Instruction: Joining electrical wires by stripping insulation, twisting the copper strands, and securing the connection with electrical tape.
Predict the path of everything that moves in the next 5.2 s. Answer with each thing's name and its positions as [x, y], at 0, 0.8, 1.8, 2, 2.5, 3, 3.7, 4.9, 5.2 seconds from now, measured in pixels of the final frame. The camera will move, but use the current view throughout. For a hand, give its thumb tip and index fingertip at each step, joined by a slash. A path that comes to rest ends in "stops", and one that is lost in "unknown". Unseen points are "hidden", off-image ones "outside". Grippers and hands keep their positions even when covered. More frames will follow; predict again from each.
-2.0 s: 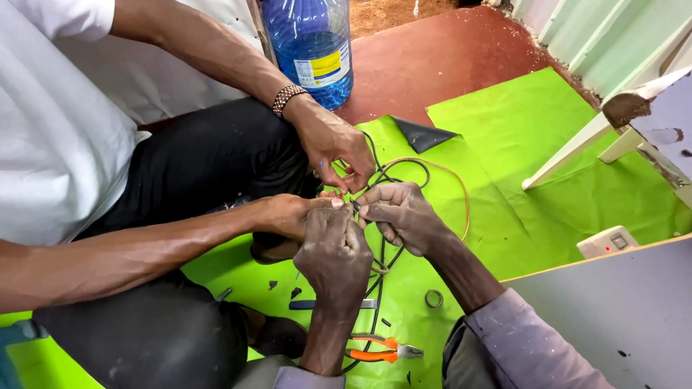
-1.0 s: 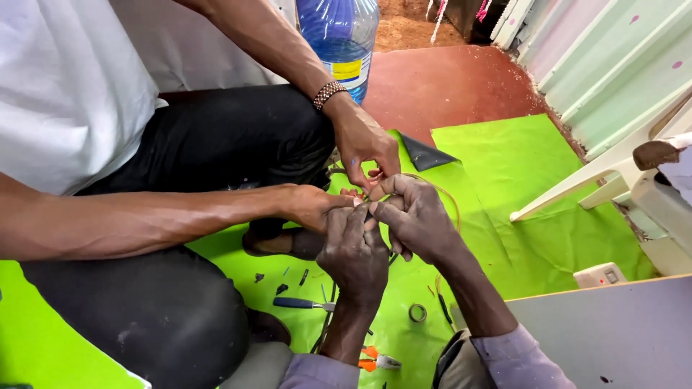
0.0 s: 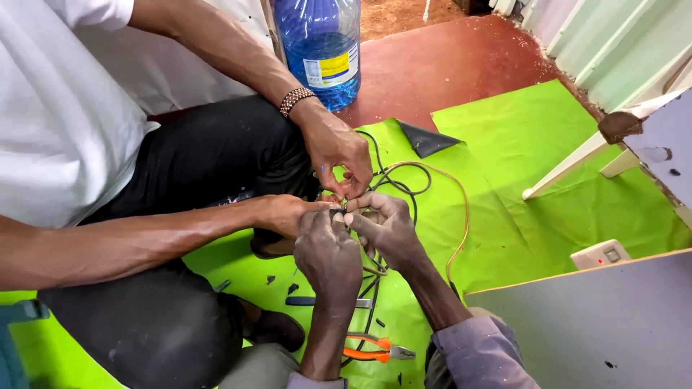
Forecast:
black electrical cable with spliced wires: [342, 212] [342, 211] [350, 210] [345, 208] [350, 208] [351, 212] [355, 211] [355, 208] [356, 214]
left hand: [338, 216]/[339, 214] [342, 212]/[333, 216] [352, 219]/[348, 212] [350, 216]/[347, 209] [352, 219]/[352, 215] [348, 222]/[351, 219] [351, 218]/[351, 207] [362, 214]/[358, 212] [359, 214]/[363, 216]
right hand: [348, 218]/[348, 208] [350, 223]/[346, 214] [350, 227]/[351, 220] [352, 229]/[352, 223] [362, 205]/[354, 208] [364, 204]/[363, 210] [368, 215]/[364, 218] [376, 200]/[363, 210] [365, 205]/[369, 233]

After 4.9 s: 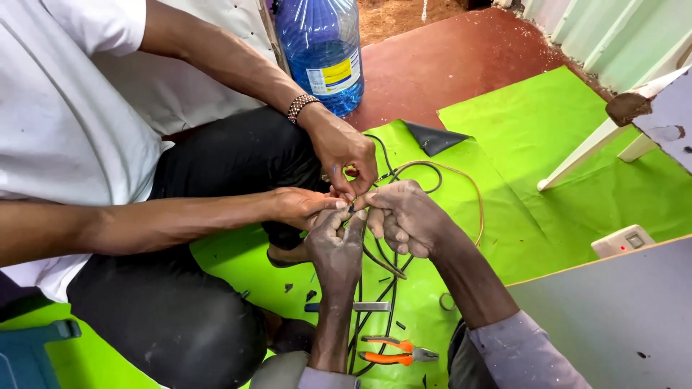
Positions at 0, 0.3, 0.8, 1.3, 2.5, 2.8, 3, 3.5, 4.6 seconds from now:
left hand: [361, 213]/[357, 211] [357, 213]/[361, 215] [353, 213]/[357, 214] [348, 214]/[345, 218] [349, 206]/[338, 209] [345, 206]/[334, 207] [337, 207]/[326, 210] [344, 207]/[340, 218] [366, 211]/[367, 200]
right hand: [371, 199]/[360, 209] [361, 204]/[367, 231] [376, 211]/[373, 215] [367, 208]/[365, 209] [364, 203]/[364, 200] [364, 200]/[360, 199] [364, 195]/[358, 199] [359, 202]/[358, 206] [376, 203]/[370, 200]

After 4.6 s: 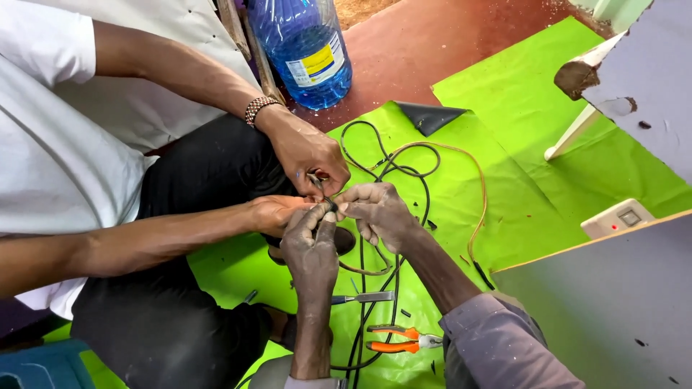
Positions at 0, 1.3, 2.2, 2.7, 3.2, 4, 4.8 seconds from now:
right hand: [344, 207]/[339, 203] [349, 207]/[346, 206] [347, 211]/[344, 214] [331, 213]/[330, 214] [369, 200]/[359, 192] [340, 204]/[340, 196] [342, 196]/[345, 201]

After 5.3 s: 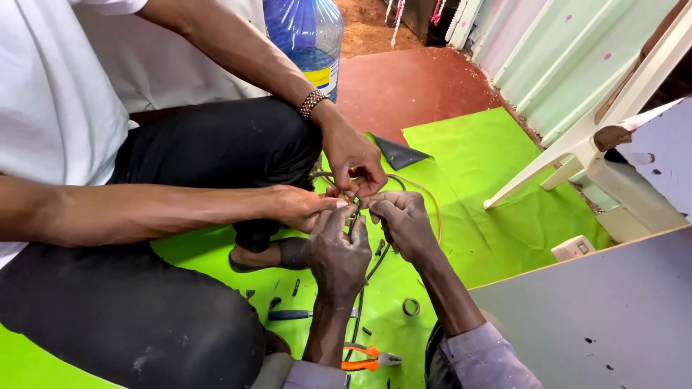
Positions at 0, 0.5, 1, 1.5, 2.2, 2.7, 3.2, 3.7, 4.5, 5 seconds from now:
left hand: [364, 217]/[359, 206] [362, 219]/[351, 209] [365, 216]/[363, 208] [354, 216]/[359, 221] [349, 213]/[357, 219] [357, 213]/[351, 206] [358, 213]/[351, 207] [356, 216]/[349, 208] [360, 214]/[349, 208] [369, 283]/[358, 286]
right hand: [373, 203]/[370, 215] [360, 208]/[364, 214] [365, 207]/[375, 216] [372, 201]/[372, 215] [367, 209]/[364, 212] [377, 210]/[374, 205] [365, 217]/[366, 203] [366, 215]/[355, 206] [417, 214]/[411, 201] [435, 296]/[433, 294]

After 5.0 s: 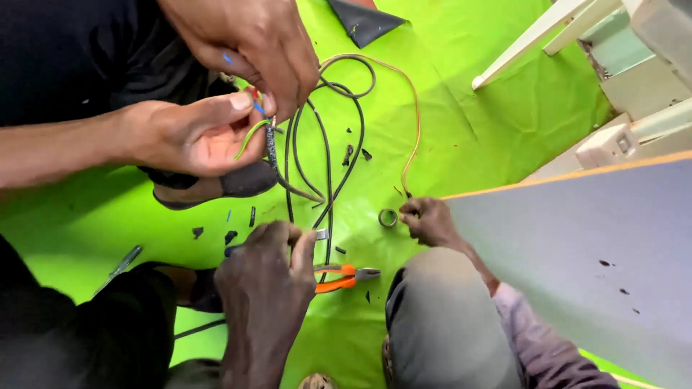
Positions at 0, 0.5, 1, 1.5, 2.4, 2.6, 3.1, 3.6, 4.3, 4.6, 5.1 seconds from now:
roll of black electrical tape: [387, 218] [383, 203] [377, 210] [361, 194] [371, 195] [374, 194] [376, 207] [361, 216] [347, 215] [340, 217] [350, 226]
strip of black electrical tape: hidden hidden hidden hidden hidden hidden [394, 184] [389, 187] [385, 193] [379, 200] [394, 215]
left hand: [308, 237]/[293, 242] [333, 249]/[329, 242] [380, 236]/[388, 203] [363, 211]/[355, 195] [375, 220]/[368, 215] [380, 222]/[377, 214] [382, 237]/[378, 230] [362, 220]/[361, 233] [358, 218]/[363, 219] [352, 219]/[355, 223] [361, 229]/[362, 229]
right hand: [403, 216]/[401, 213] [390, 223]/[388, 216] [407, 217]/[398, 212] [372, 208]/[376, 191] [388, 195]/[393, 203] [393, 187]/[398, 195] [407, 174]/[411, 183] [411, 170]/[412, 178] [409, 183]/[412, 191] [405, 191]/[411, 202] [434, 203]/[423, 187]

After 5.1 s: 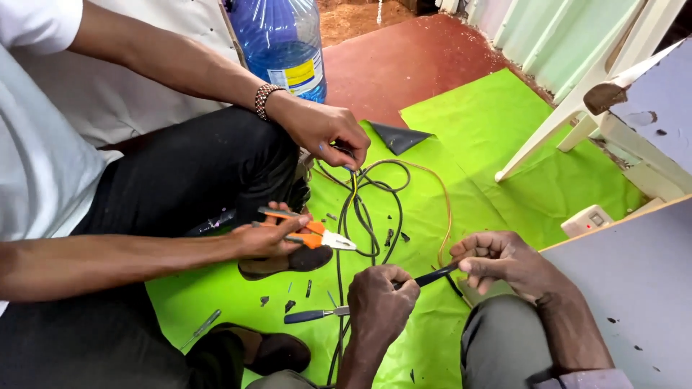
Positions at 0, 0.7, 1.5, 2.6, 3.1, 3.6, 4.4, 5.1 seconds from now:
roll of black electrical tape: [398, 286] [397, 293] [404, 295] hidden [422, 295] [415, 322] [422, 344] [410, 308]
strip of black electrical tape: [435, 276] [422, 313] [431, 305] [427, 274] [435, 255] [431, 260] [427, 267] [428, 269]
left hand: [407, 286]/[408, 288] [406, 301]/[406, 301] [413, 303]/[412, 294] [405, 278]/[405, 278] [428, 297]/[416, 292] [412, 326]/[403, 331] [426, 350]/[423, 338] [424, 316]/[422, 334]
right hand: [468, 266]/[458, 253] [418, 306]/[409, 292] [432, 302]/[435, 304] [418, 278]/[429, 279] [435, 243]/[440, 254] [434, 243]/[432, 251] [424, 250]/[426, 256] [421, 253]/[426, 260]

